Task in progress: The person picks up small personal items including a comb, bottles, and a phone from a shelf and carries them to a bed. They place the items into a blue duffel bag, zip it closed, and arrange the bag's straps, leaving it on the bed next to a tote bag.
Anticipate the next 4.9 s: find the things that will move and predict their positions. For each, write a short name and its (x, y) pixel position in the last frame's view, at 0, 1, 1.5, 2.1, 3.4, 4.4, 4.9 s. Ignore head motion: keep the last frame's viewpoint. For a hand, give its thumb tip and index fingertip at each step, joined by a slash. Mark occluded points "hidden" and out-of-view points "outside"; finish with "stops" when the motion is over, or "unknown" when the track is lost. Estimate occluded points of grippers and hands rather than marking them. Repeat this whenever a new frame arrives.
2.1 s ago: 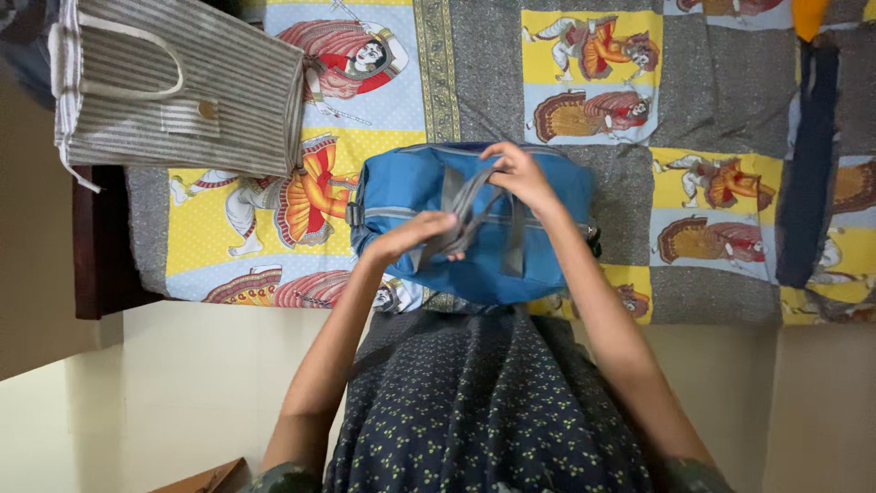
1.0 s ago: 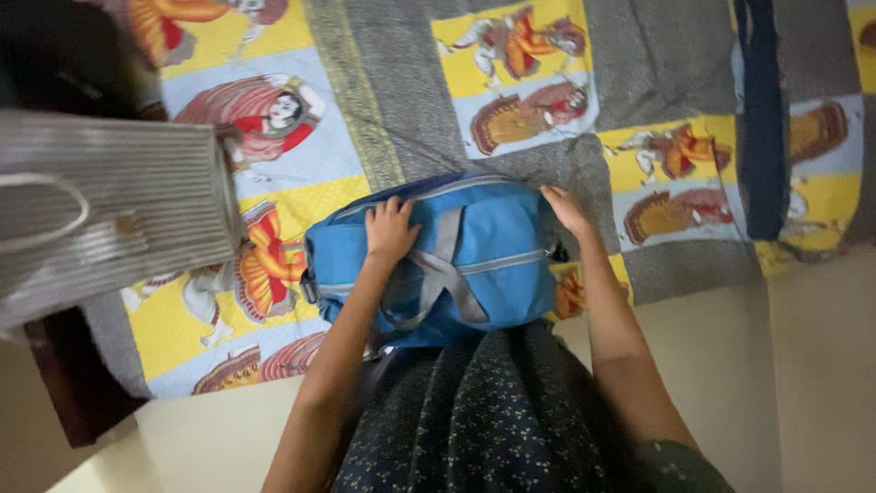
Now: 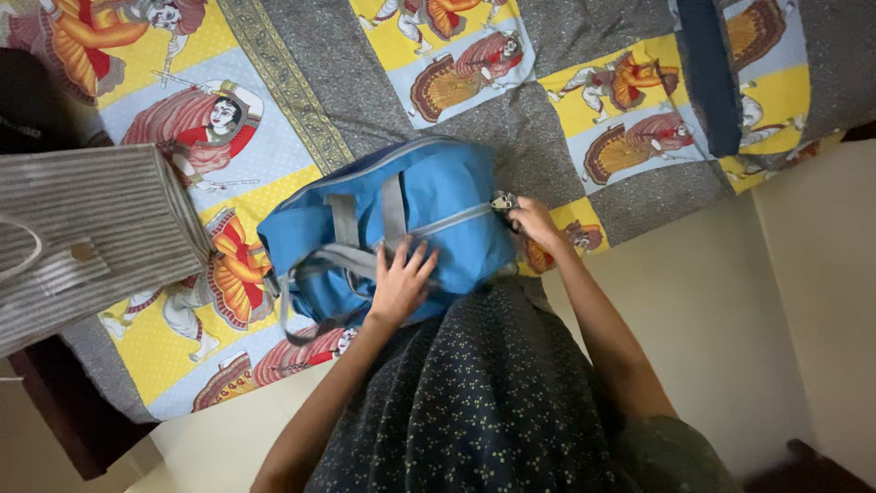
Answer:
blue duffel bag with grey straps: (387, 233) (393, 267) (387, 266) (380, 252) (369, 250) (381, 277) (371, 271)
left hand: (433, 285)/(438, 247) (450, 353)/(451, 350) (440, 350)/(442, 345) (474, 292)/(478, 269) (439, 314)/(441, 310) (469, 348)/(471, 332) (457, 266)/(443, 232)
right hand: (504, 208)/(506, 210) (512, 168)/(503, 173) (515, 199)/(507, 187) (499, 208)/(498, 207) (480, 205)/(473, 199) (467, 173)/(462, 169) (452, 172)/(448, 168)

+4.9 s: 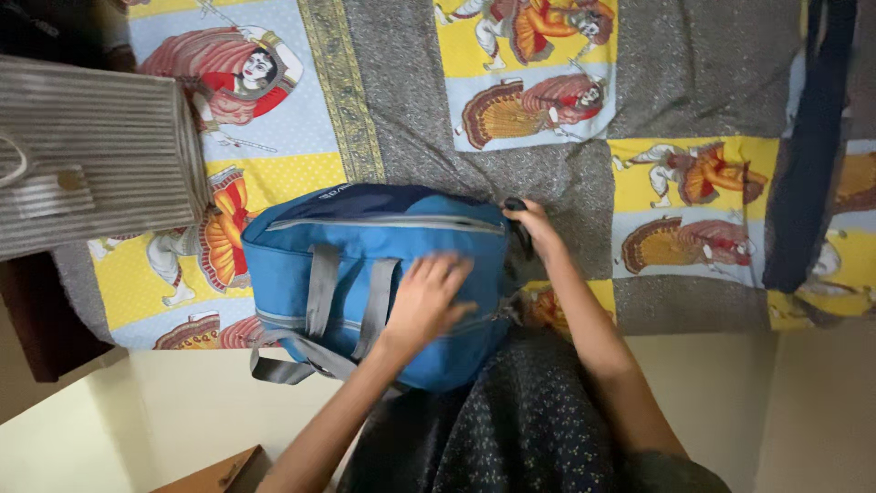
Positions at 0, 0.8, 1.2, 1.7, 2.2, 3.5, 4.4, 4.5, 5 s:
blue duffel bag with grey straps: (379, 281) (372, 304) (370, 297) (373, 291) (389, 286) (343, 264) (372, 284) (369, 290) (373, 300)
left hand: (469, 316)/(466, 276) (457, 337)/(462, 331) (472, 318)/(474, 316) (497, 330)/(494, 328) (525, 324)/(522, 319) (339, 307)/(310, 274) (323, 275)/(318, 275) (272, 267)/(269, 271) (357, 286)/(367, 278)
right hand: (497, 205)/(494, 197) (500, 211)/(499, 196) (439, 218)/(437, 186) (311, 167)/(330, 176) (326, 173)/(332, 173) (382, 313)/(379, 293) (558, 269)/(550, 229) (535, 291)/(533, 252) (499, 241)/(501, 217)

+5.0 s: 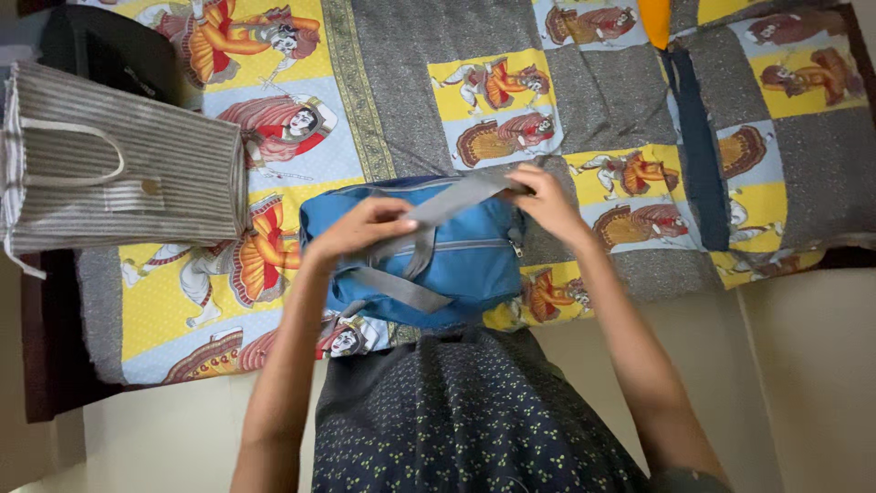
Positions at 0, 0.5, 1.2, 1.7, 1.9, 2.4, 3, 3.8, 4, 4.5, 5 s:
left hand: (409, 223)/(412, 226) (379, 192)/(379, 212) (377, 202)/(370, 217) (390, 242)/(377, 251) (401, 242)/(389, 236) (353, 206)/(342, 205) (483, 244)/(483, 253) (427, 240)/(439, 218) (445, 252)/(429, 247) (444, 220)/(433, 213) (472, 251)/(471, 209)
right hand: (504, 201)/(503, 184) (487, 266)/(465, 225) (495, 244)/(495, 231) (521, 225)/(517, 210) (530, 242)/(518, 214) (503, 243)/(511, 230) (525, 233)/(520, 227) (498, 239)/(497, 241) (491, 245)/(490, 245) (477, 254)/(470, 244) (482, 244)/(487, 262)

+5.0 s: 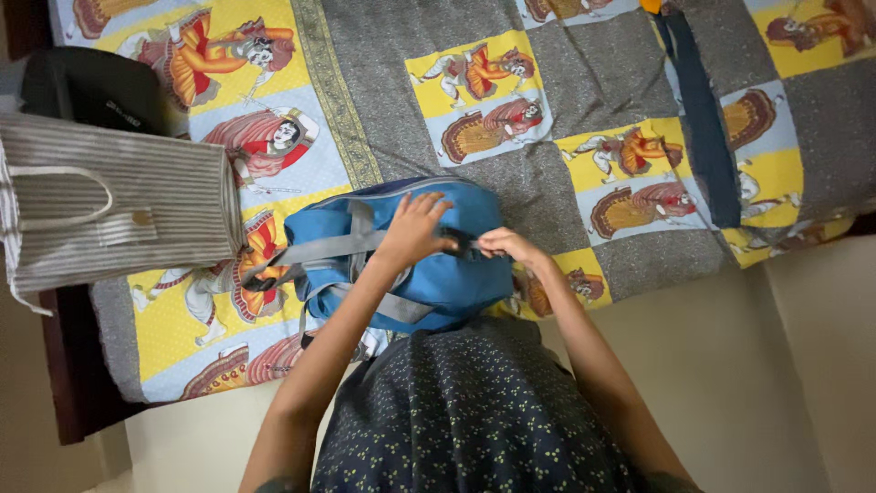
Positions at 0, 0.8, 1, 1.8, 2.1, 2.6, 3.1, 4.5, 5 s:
blue duffel bag with grey straps: (401, 255) (400, 258) (399, 256) (400, 254) (399, 253) (393, 254) (389, 252) stops
left hand: (456, 247)/(452, 203) (419, 259)/(431, 230) (412, 256)/(425, 228) (378, 243)/(392, 220) (341, 237)/(349, 212) (294, 240)/(292, 211) (283, 244)/(269, 208) (415, 261)/(409, 222) (367, 200)/(364, 195)
right hand: (468, 238)/(476, 256) (478, 241)/(474, 237) (478, 237)/(470, 231) (471, 231)/(460, 225) (508, 212)/(501, 204) (485, 213)/(481, 192) (414, 203)/(423, 181) (454, 205)/(441, 200) (498, 191)/(485, 173)

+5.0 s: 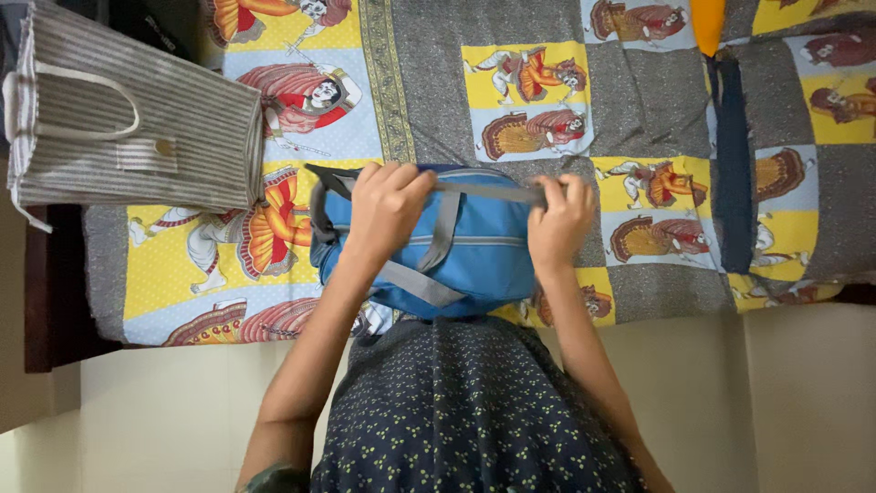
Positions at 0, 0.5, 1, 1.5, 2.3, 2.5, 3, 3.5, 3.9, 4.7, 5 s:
left hand: (428, 188)/(426, 183) (365, 191)/(371, 183) (298, 189)/(314, 167) (332, 258)/(333, 236) (355, 208)/(355, 193) (387, 243)/(390, 226) (399, 251)/(434, 230) (358, 185)/(368, 146) (343, 226)/(335, 187) (334, 219)/(316, 180) (334, 250)/(324, 205)
right hand: (548, 204)/(540, 184) (545, 254)/(554, 237) (512, 259)/(515, 234) (502, 245)/(500, 237) (448, 249)/(444, 235) (427, 226)/(421, 224) (526, 246)/(525, 224) (499, 197)/(511, 198) (513, 204)/(515, 207) (545, 216)/(540, 211) (533, 224)/(525, 220)

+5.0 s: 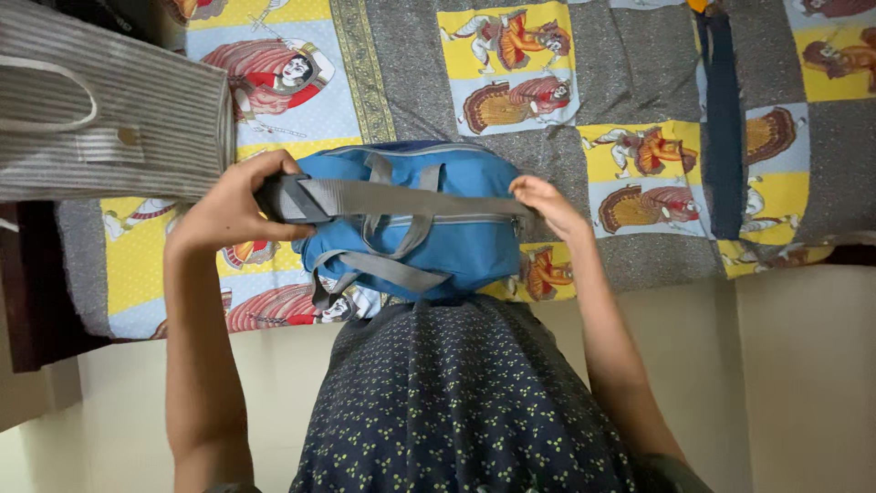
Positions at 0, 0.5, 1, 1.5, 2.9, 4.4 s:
blue duffel bag with grey straps: (411, 223) (406, 223) (404, 224) (390, 220) stops
left hand: (305, 233)/(291, 185) (249, 218)/(224, 182) (241, 204)/(211, 174) (283, 230)/(280, 187) (364, 233)/(384, 183) (357, 201)/(348, 182)
right hand: (518, 197)/(510, 192) (512, 212)/(512, 200) (454, 198)/(457, 185) (457, 157)/(453, 145) (413, 205)/(399, 196) (468, 182)/(469, 178)

